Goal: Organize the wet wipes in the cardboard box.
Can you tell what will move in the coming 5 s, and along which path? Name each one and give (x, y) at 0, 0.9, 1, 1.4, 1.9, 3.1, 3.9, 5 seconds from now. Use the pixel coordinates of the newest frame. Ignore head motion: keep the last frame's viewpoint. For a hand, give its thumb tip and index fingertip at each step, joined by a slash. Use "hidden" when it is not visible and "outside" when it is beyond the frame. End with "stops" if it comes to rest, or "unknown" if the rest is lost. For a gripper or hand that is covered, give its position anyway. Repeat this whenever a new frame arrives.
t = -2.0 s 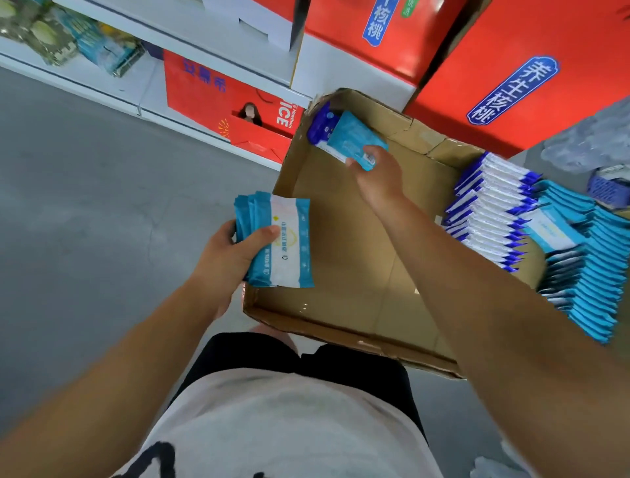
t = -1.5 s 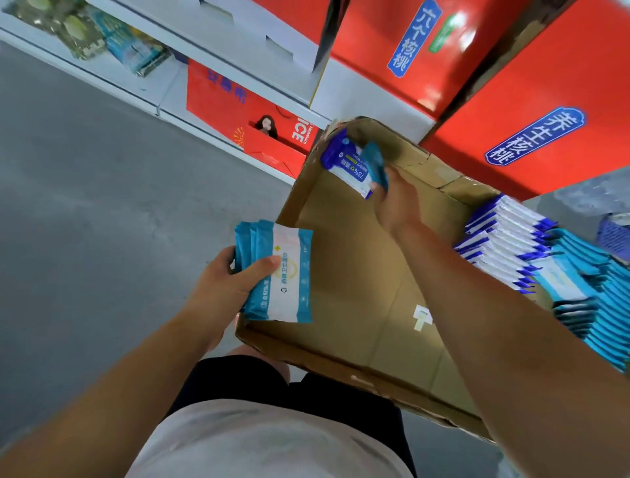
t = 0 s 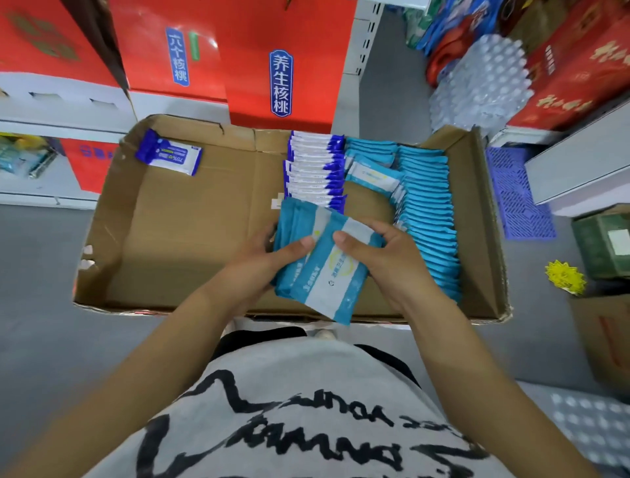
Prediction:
stack of teal wet wipe packs: (313, 254) (383, 225) (389, 205) (371, 194) (377, 191) (372, 194) stops
teal wet wipe pack: (335, 266) (398, 228) (400, 211) (371, 203) (376, 203) (370, 203) stops
blue and white alcohol wipe pack: (169, 153) (169, 153) (169, 153) (169, 153) (169, 153) (169, 153) (193, 247) (313, 248)
stack of blue and white alcohol wipe packs: (315, 195) (315, 195) (315, 195) (315, 195) (315, 195) (315, 195) (315, 195) (312, 236)
left hand: (311, 239)/(304, 223) (396, 222)/(390, 203) (397, 208)/(390, 188) (376, 198)/(382, 169) (364, 193)/(362, 168) (97, 240)/(103, 225) (93, 268)/(98, 254) (292, 245)/(281, 234)
right hand: (335, 235)/(343, 225) (433, 216)/(409, 220) (427, 227)/(417, 228) (407, 245)/(414, 235) (403, 242)/(414, 226) (176, 195)/(179, 172) (182, 252)/(208, 243) (320, 251)/(335, 216)

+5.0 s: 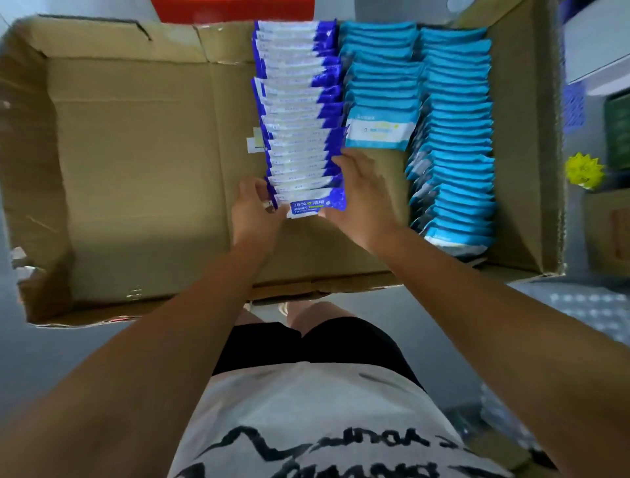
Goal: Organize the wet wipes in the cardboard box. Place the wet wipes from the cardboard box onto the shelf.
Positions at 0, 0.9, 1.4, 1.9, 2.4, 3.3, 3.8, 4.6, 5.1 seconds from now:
blue and white alcohol wipe pack: (310, 204) (305, 230) (244, 194) outside hidden hidden hidden hidden hidden
stack of blue and white alcohol wipe packs: (306, 185) (304, 205) (243, 201) outside hidden hidden hidden hidden hidden
left hand: (283, 206)/(267, 193) (276, 211)/(274, 198) (159, 155)/(227, 156) unknown
right hand: (320, 211)/(335, 160) (294, 220)/(312, 170) (226, 196)/(222, 184) outside unknown

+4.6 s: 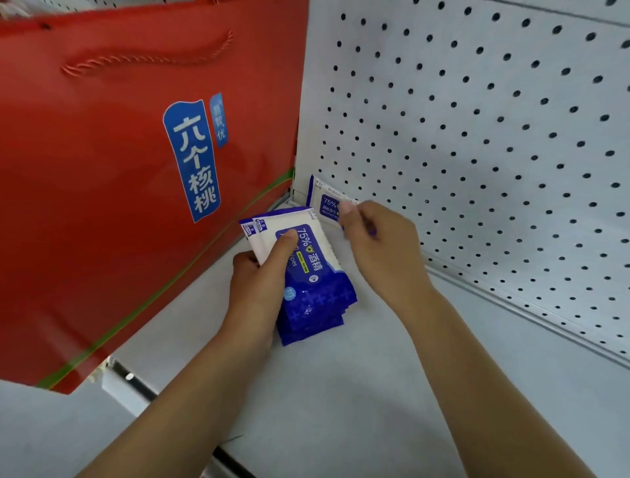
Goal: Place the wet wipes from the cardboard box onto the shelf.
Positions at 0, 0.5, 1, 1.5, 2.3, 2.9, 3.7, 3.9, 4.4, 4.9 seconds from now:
stack of blue and white alcohol wipe packs: (300, 273) (324, 276) (329, 275) (326, 277) (324, 277) (322, 277) (291, 276) (284, 272) (298, 276) (330, 297)
blue and white alcohol wipe pack: (307, 260) (410, 225) (426, 243) (421, 243) (420, 243) (423, 243) (442, 251) (442, 251) (442, 251) hidden
blue and white alcohol wipe pack: hidden (325, 265) (333, 267) (331, 268) (328, 268) (325, 267) (347, 212) (337, 207) (348, 209) (348, 209)
blue and white alcohol wipe pack: hidden hidden hidden hidden hidden hidden (293, 271) (285, 267) (303, 264) (413, 241)
left hand: (297, 235)/(278, 246) (325, 232)/(302, 240) (327, 242)/(301, 238) (325, 242)/(299, 237) (321, 239)/(300, 239) (320, 238)/(299, 243) (274, 245)/(257, 237) (264, 236)/(244, 236) (285, 236)/(258, 235) (320, 257)/(300, 247)
right hand: (340, 207)/(342, 223) (410, 222)/(426, 210) (429, 242)/(427, 229) (441, 235)/(438, 232) (439, 237)/(429, 221) (423, 214)/(428, 205) (361, 206)/(363, 194) (350, 207)/(362, 197) (324, 226)/(331, 242) (428, 227)/(441, 225)

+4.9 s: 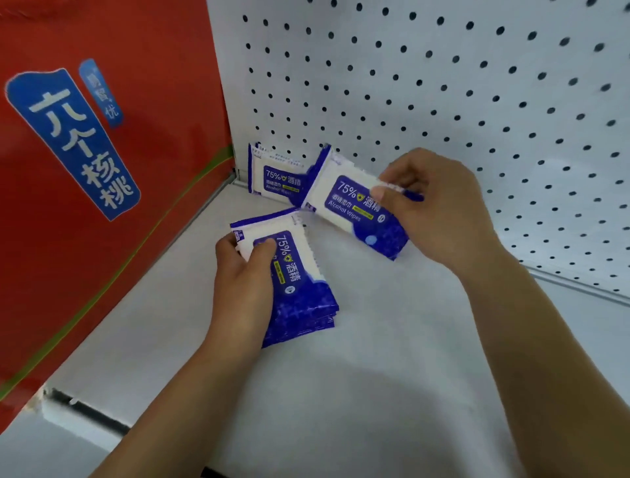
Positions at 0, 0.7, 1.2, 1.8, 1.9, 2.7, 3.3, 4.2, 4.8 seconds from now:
stack of blue and white alcohol wipe packs: (286, 276) (283, 271) (245, 273) (218, 264) (220, 264) (261, 281) (263, 268) hidden hidden
blue and white alcohol wipe pack: (358, 203) (372, 206) (386, 207) (386, 207) (386, 207) (386, 207) hidden hidden hidden
blue and white alcohol wipe pack: (288, 272) (286, 265) (278, 233) (275, 185) (274, 185) (278, 185) (278, 185) hidden hidden
blue and white alcohol wipe pack: hidden hidden (239, 271) (214, 262) (217, 262) (301, 242) (362, 215) (380, 221) (380, 221)
blue and white alcohol wipe pack: hidden hidden hidden hidden hidden (251, 283) (254, 270) (267, 199) (253, 198)
left hand: (267, 236)/(247, 229) (269, 233)/(238, 227) (220, 231)/(204, 229) (192, 234)/(163, 230) (194, 234)/(163, 233) (240, 225)/(232, 227) (235, 235)/(218, 230) (244, 259)/(221, 228) (259, 269)/(237, 248)
right hand: (373, 186)/(386, 182) (366, 192)/(378, 178) (287, 214)/(298, 219) (279, 173)/(289, 161) (281, 172)/(292, 154) (312, 226)/(318, 222) (375, 209)/(385, 192) (291, 193)/(301, 182) (279, 193)/(296, 169)

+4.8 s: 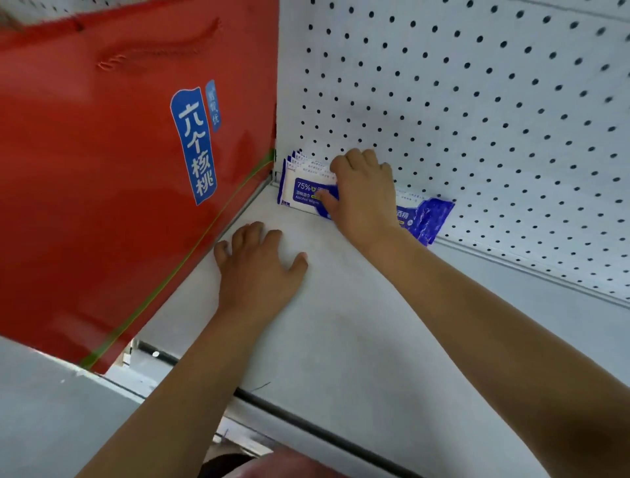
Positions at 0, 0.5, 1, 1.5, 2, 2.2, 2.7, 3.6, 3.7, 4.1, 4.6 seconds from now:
left hand: (301, 255)/(280, 237) (320, 398)/(325, 354) outside unknown
right hand: (322, 191)/(337, 172) (405, 452)/(432, 423) outside unknown

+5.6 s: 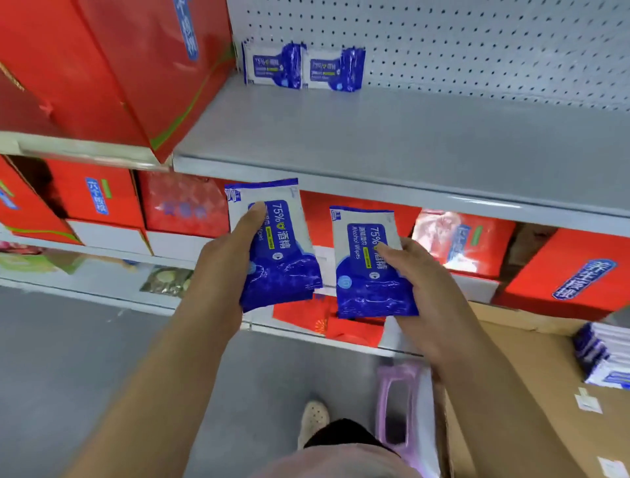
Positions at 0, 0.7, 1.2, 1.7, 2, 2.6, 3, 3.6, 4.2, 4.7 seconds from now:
stack of blue and white alcohol wipe packs: (274, 243) (254, 94) (252, 96) (250, 95) (247, 91) (235, 89) (238, 89) (246, 99) stops
blue and white alcohol wipe pack: (371, 262) (321, 86) (320, 70) (294, 36) (294, 36) (294, 36) (294, 36) (294, 36) hidden hidden
blue and white alcohol wipe pack: (277, 243) (251, 86) (248, 87) (245, 84) (248, 77) (265, 59) (261, 59) (251, 45) stops
blue and white alcohol wipe pack: hidden hidden hidden hidden hidden (223, 66) (225, 67) (261, 65) (314, 68) (297, 48)
left hand: (268, 205)/(274, 227) (248, 66)/(246, 76) (242, 75)/(241, 80) (237, 67)/(239, 76) (232, 59)/(242, 78) (227, 74)/(221, 74) (231, 76)/(224, 76) (240, 82)/(235, 82) (243, 86)/(236, 88) (243, 82)/(235, 81)
right hand: (376, 251)/(372, 238) (330, 84)/(334, 80) (327, 71)/(332, 59) (281, 51)/(289, 56) (256, 83)/(271, 81) (273, 59)/(275, 50) (264, 53)/(276, 40) (276, 70)/(285, 75) (330, 70)/(334, 56) (252, 98)/(266, 102)

